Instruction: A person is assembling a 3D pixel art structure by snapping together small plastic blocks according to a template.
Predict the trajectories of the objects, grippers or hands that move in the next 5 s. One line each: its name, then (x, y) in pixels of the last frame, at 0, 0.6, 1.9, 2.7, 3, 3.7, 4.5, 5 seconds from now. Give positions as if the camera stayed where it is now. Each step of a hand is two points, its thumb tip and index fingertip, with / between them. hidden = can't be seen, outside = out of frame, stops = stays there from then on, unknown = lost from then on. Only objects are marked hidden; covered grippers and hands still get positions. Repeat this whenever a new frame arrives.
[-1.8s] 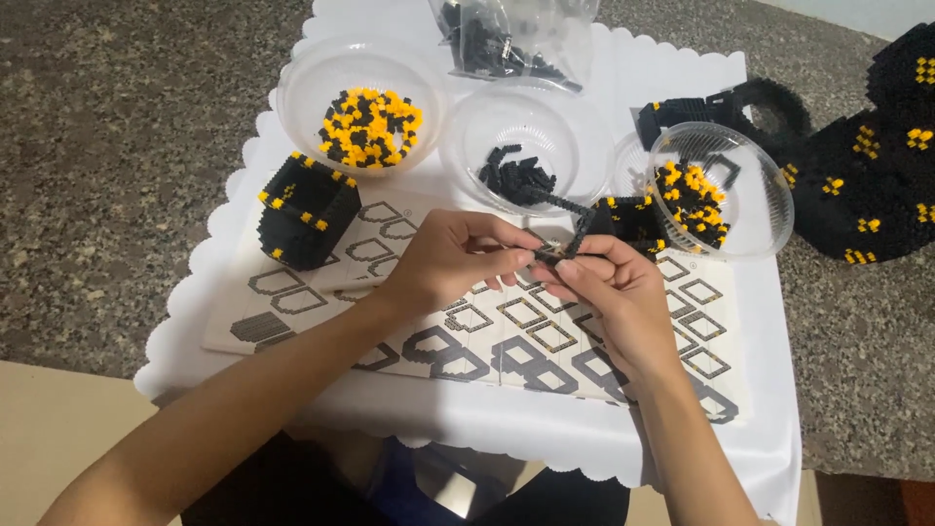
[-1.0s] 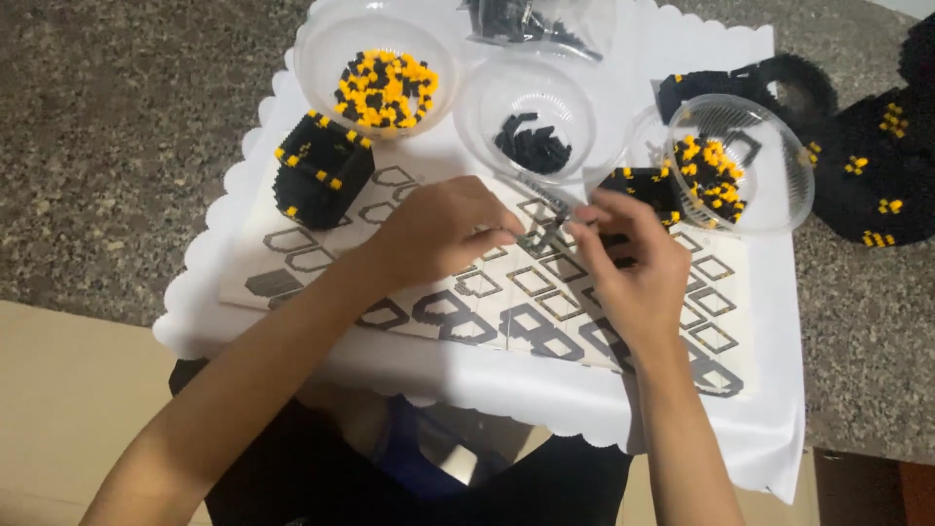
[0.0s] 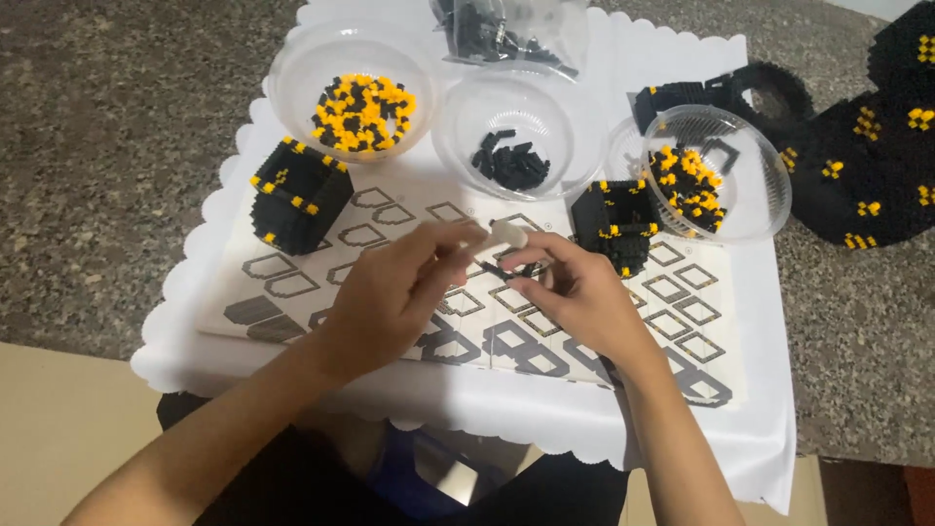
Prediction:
black U-shaped block frame: (529, 269) (530, 259) (529, 255) (528, 254) (528, 254) (520, 244) (490, 180) (469, 164)
small white plastic hammer: (488, 243) (494, 223) (485, 256) (485, 254) (491, 243) (459, 217) (418, 210) (418, 210)
left hand: (462, 264)/(481, 241) (477, 222)/(479, 229) (475, 254)/(480, 267) (467, 251)/(477, 260) (474, 246)/(481, 252) (449, 213)/(455, 206) (446, 165)/(456, 149) (424, 143)/(432, 132)
right hand: (519, 285)/(507, 246) (511, 284)/(510, 231) (521, 284)/(507, 231) (522, 281)/(508, 232) (524, 280)/(509, 228) (507, 283)/(499, 266) (554, 184)/(555, 168) (702, 147)/(694, 147)

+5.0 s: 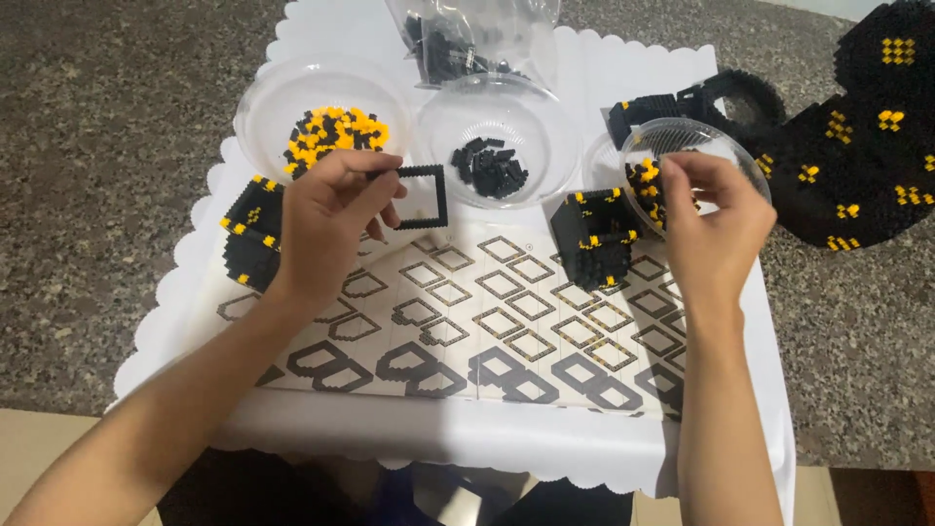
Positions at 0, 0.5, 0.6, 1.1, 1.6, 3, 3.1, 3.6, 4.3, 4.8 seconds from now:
black U-shaped block frame: (440, 196) (437, 197) (437, 197) (437, 197) (437, 197) (436, 197) (437, 199) (437, 201) (445, 207) (451, 218)
left hand: (391, 178)/(400, 166) (387, 175)/(398, 163) (386, 176)/(397, 163) (386, 175)/(397, 161) (387, 175)/(395, 161) (390, 180)/(396, 167) (389, 180)/(398, 168) (391, 182)/(400, 169) (399, 189)/(407, 176) (408, 198)/(416, 189)
right hand: (673, 164)/(665, 164) (581, 194)/(581, 191) (593, 187)/(593, 179) (605, 185)/(609, 174) (570, 206)/(570, 195) (666, 216)/(664, 205) (671, 203)/(673, 193) (651, 220)/(653, 203) (666, 204)/(666, 190) (664, 192)/(664, 175)

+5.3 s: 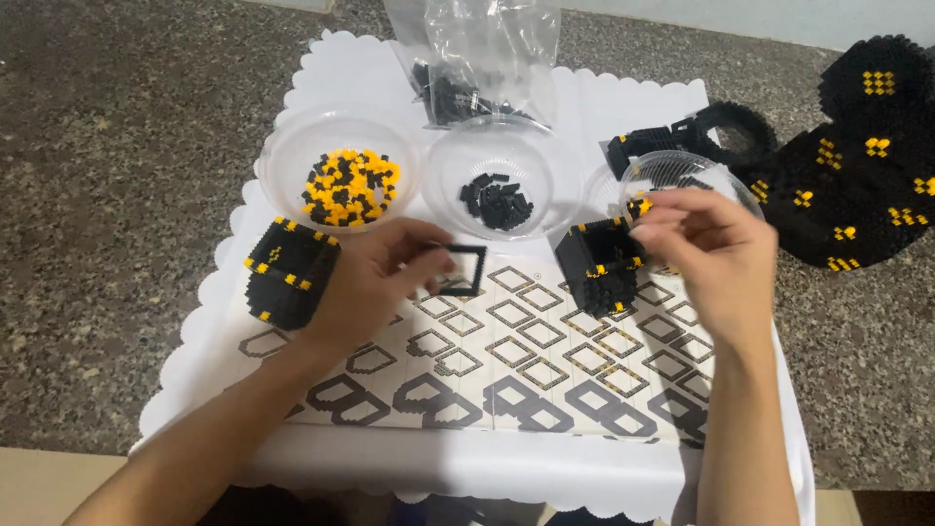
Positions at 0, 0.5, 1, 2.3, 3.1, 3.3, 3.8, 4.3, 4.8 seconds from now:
black U-shaped block frame: (478, 270) (485, 274) (480, 281) (502, 336) (507, 318) (506, 318) (508, 321) (556, 274) (561, 273)
tiny yellow block: (641, 219) (574, 249) (506, 279) hidden (476, 246) (486, 230) (477, 245) (473, 264) (479, 266)
left hand: (444, 259)/(449, 243) (461, 274)/(465, 261) (479, 291)/(481, 267) (490, 292)/(498, 290) (475, 250)/(477, 240) (484, 234)/(490, 220) (476, 245)/(481, 237) (478, 270)/(468, 268) (484, 274)/(472, 272)
right hand: (636, 231)/(650, 202) (481, 325)/(472, 303) (494, 293)/(501, 262) (492, 307)/(500, 241) (493, 330)/(483, 296) (492, 327)/(480, 296) (497, 358)/(480, 294) (537, 317)/(532, 244) (531, 303)/(534, 248)

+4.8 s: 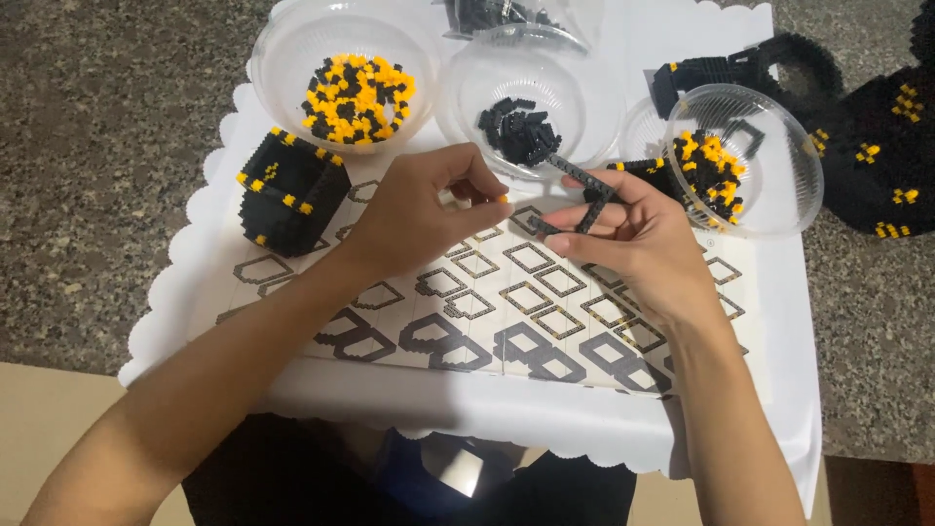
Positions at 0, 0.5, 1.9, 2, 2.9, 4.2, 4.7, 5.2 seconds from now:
black U-shaped block frame: (592, 213) (586, 213) (601, 183) (600, 187) (592, 188) (605, 188) stops
tiny yellow block: (503, 199) (520, 218) hidden hidden hidden hidden hidden hidden
left hand: (508, 208)/(494, 205) (521, 228)/(524, 211) (326, 126)/(358, 123) (333, 122)/(376, 124) (364, 121)/(373, 115) (527, 215)/(537, 192) stops
right hand: (556, 245)/(564, 183) (548, 242)/(565, 188) (572, 212)/(571, 183) (571, 214)/(572, 185) (564, 217)/(565, 189) stops

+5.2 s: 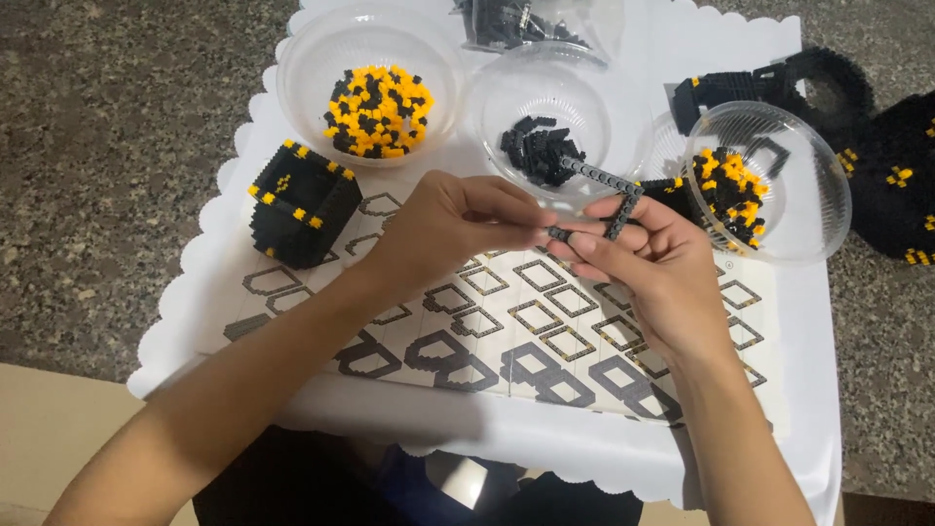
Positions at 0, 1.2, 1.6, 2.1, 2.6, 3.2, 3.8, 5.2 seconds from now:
black U-shaped block frame: (621, 215) (616, 212) (613, 210) (597, 218) (596, 218) (590, 210) (592, 212) (603, 213)
left hand: (544, 241)/(553, 218) (537, 232)/(549, 213) (534, 229)/(546, 213) (528, 240)/(533, 223) (539, 241)/(540, 231) (531, 236)/(530, 226) stops
right hand: (579, 243)/(588, 215) (575, 241)/(581, 211) (573, 242)/(578, 211) (561, 246)/(564, 218) (543, 250)/(553, 217) (548, 244)/(550, 213) (554, 245)/(557, 228) (548, 245)/(565, 232)

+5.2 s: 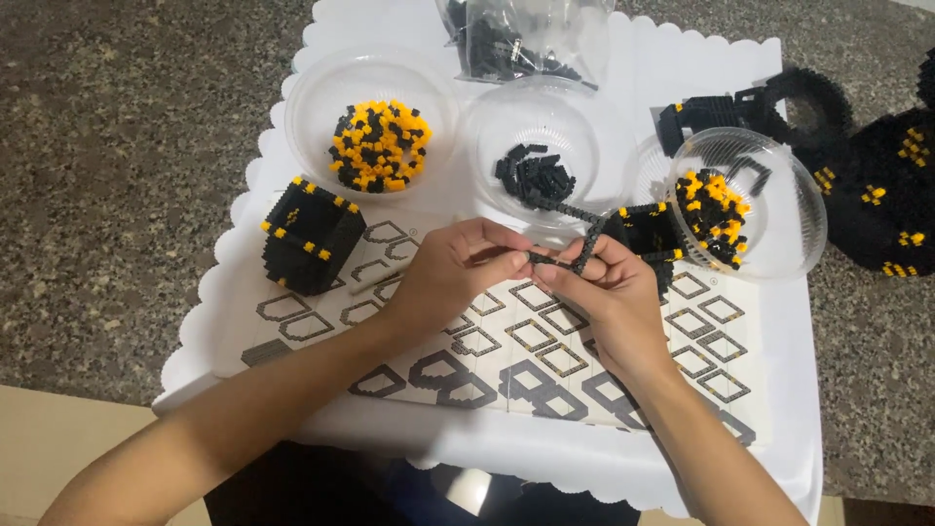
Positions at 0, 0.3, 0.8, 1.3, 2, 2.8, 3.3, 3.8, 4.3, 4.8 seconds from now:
black U-shaped block frame: (589, 244) (589, 244) (590, 242) (592, 241) (591, 246) (595, 247) (559, 305) (551, 295) stops
small white plastic hammer: (377, 279) (377, 279) (377, 279) (377, 279) (377, 279) (377, 279) (414, 262) (447, 247) (494, 286) (501, 295)
left hand: (522, 261)/(525, 251) (522, 257)/(525, 248) (523, 265)/(529, 248) (524, 264)/(527, 250) (526, 265)/(526, 253) (526, 268)/(529, 258) (509, 293)/(506, 296) (451, 278)/(450, 251) (475, 292)/(487, 272) (482, 300)/(481, 298)
right hand: (539, 273)/(555, 260) (540, 267)/(559, 256) (546, 268)/(559, 255) (548, 270)/(562, 254) (544, 272)/(558, 257) (551, 276)/(555, 253) (566, 256)/(578, 234) (517, 307)/(510, 290) (516, 305)/(515, 270) (517, 310)/(518, 266)

